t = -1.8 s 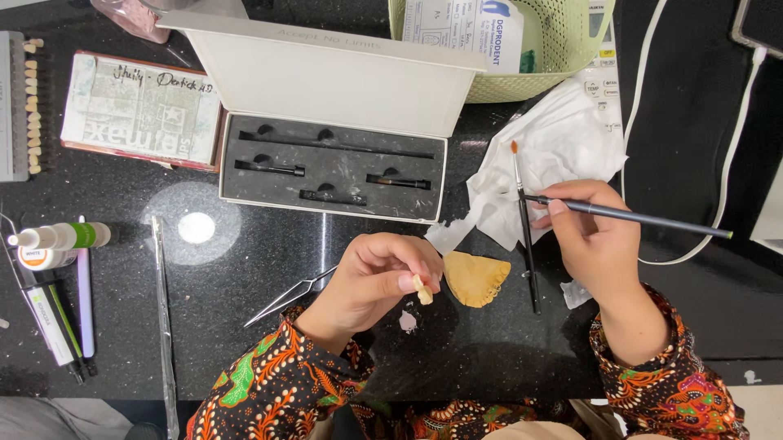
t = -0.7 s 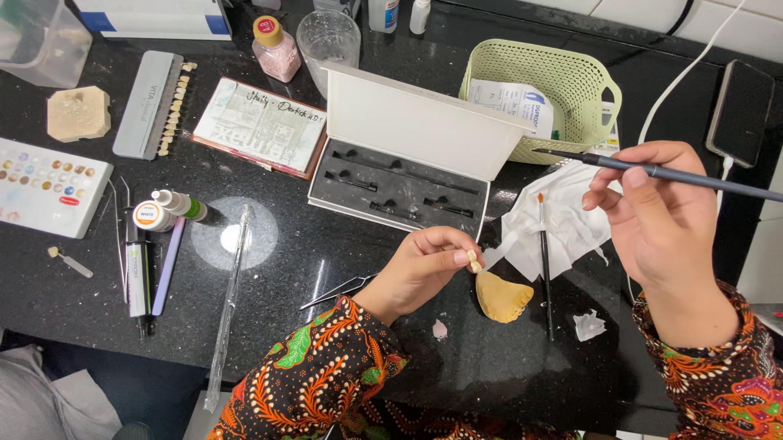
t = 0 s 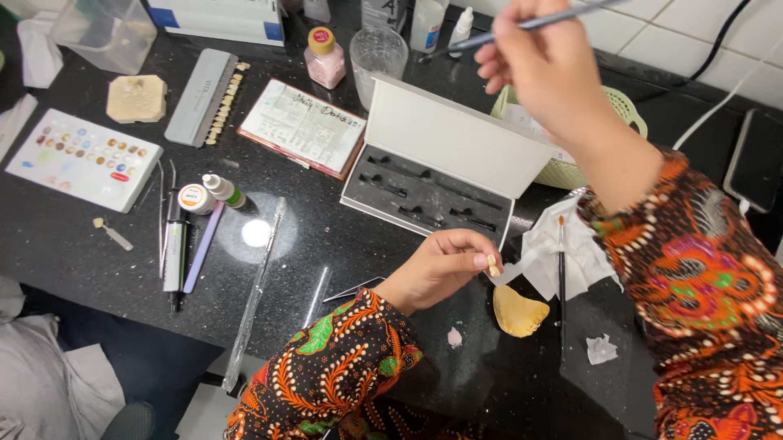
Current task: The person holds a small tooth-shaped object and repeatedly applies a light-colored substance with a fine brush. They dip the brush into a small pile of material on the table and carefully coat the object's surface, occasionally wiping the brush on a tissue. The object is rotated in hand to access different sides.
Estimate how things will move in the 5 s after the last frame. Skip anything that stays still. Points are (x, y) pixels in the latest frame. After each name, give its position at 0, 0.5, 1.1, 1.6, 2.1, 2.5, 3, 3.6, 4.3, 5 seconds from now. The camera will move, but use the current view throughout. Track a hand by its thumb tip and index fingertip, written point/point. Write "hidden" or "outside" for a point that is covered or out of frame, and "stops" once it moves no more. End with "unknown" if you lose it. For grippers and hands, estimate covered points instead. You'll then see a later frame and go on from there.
fine brush with blue-gray handle: (529, 24) (397, 11) (699, 83) (671, 241) (670, 255) (681, 261) (637, 256) (650, 267) (669, 298) (565, 350)
small ivory tooth-shaped piece: (493, 265) (492, 273) (481, 267) (484, 278) (480, 275) (482, 266) (485, 270) (485, 269) (488, 270) (499, 271)
left hand: (483, 258)/(491, 257) (483, 265)/(488, 269) (478, 261)/(483, 262) (484, 270)/(481, 273) (482, 266)/(478, 270) (483, 259)/(480, 261) (484, 261)/(483, 262) (484, 262)/(483, 262) (485, 263)/(486, 264) (492, 262)/(493, 268)
right hand: (507, 28)/(499, 30) (389, 21)/(397, 17) (720, 90)/(711, 97) (676, 241)/(678, 237) (670, 255)/(668, 251) (694, 260)/(684, 259) (644, 252)/(640, 254) (654, 261)/(649, 268) (663, 297)/(654, 299) (565, 346)/(559, 339)

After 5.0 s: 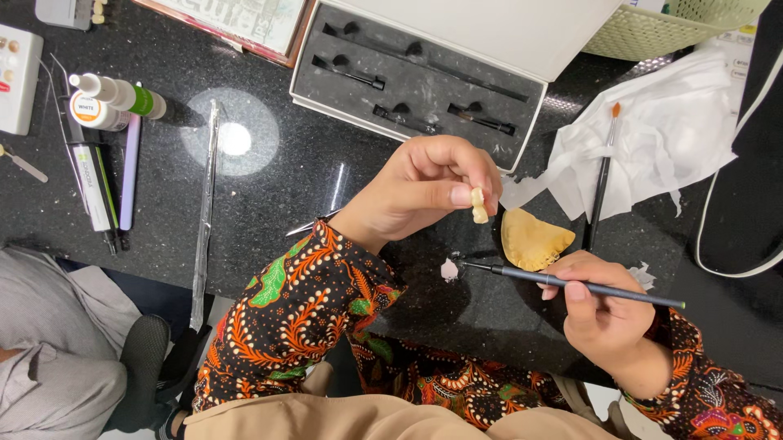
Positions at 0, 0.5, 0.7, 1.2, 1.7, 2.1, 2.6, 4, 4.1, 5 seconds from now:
fine brush with blue-gray handle: (573, 285) (572, 281) (571, 280) (568, 283) (568, 283) (572, 285) (573, 285) (564, 298) stops
left hand: (469, 192)/(470, 200) (470, 197)/(474, 200) (470, 197)/(473, 202) (473, 200)/(475, 202) (474, 202)/(476, 203) (476, 199)/(476, 203) (475, 204)/(477, 205) (476, 205)/(478, 206) stops
right hand: (572, 280)/(567, 270) (571, 278)/(564, 268) (569, 278)/(565, 268) (568, 281)/(563, 272) (567, 281)/(562, 271) (570, 281)/(563, 271) (571, 282)/(566, 273) (564, 295)/(556, 284) stops

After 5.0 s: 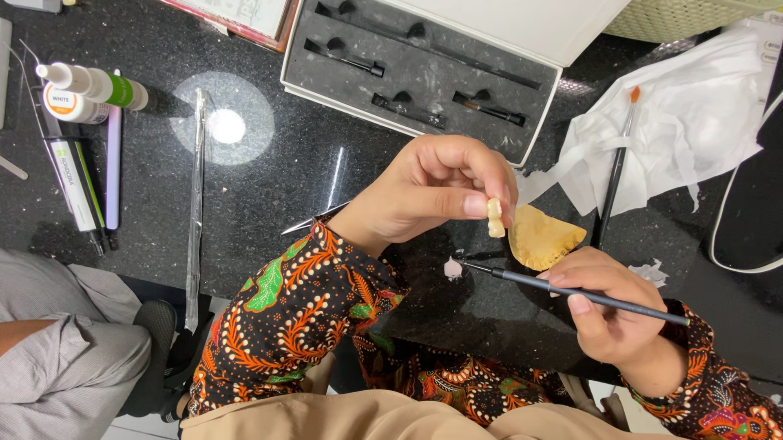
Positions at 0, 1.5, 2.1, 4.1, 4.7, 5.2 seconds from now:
fine brush with blue-gray handle: (573, 292) (567, 303) (663, 306) (682, 349) stops
small ivory tooth-shaped piece: (494, 218) hidden (503, 244) (537, 299) stops
right hand: (574, 290)/(564, 278) (556, 298)/(554, 287) (693, 324)/(667, 303) (691, 364)/(695, 339) stops

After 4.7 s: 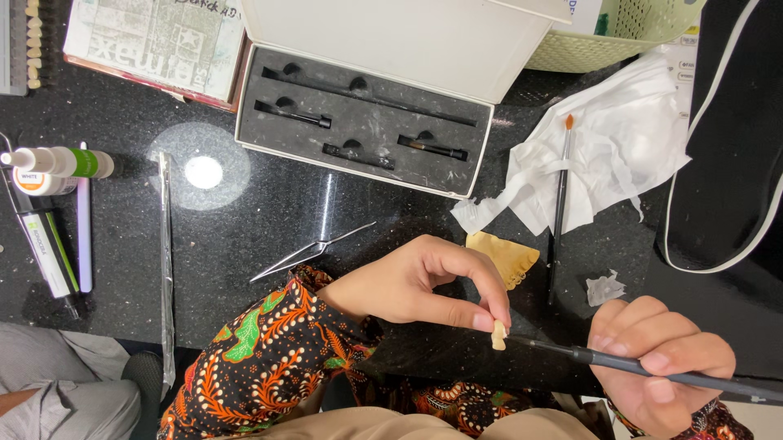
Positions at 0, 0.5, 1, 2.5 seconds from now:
fine brush with blue-gray handle: (648, 368) (650, 368) (653, 369) (622, 385)
small ivory tooth-shaped piece: (498, 335) (499, 337) (503, 330) (522, 331)
left hand: (486, 326)/(493, 323) (485, 328)/(492, 326) (489, 319)/(495, 316) (502, 326)/(508, 317)
right hand: (656, 383)/(659, 359) (659, 382)/(662, 358) (668, 385)/(670, 353) (613, 388)/(620, 367)

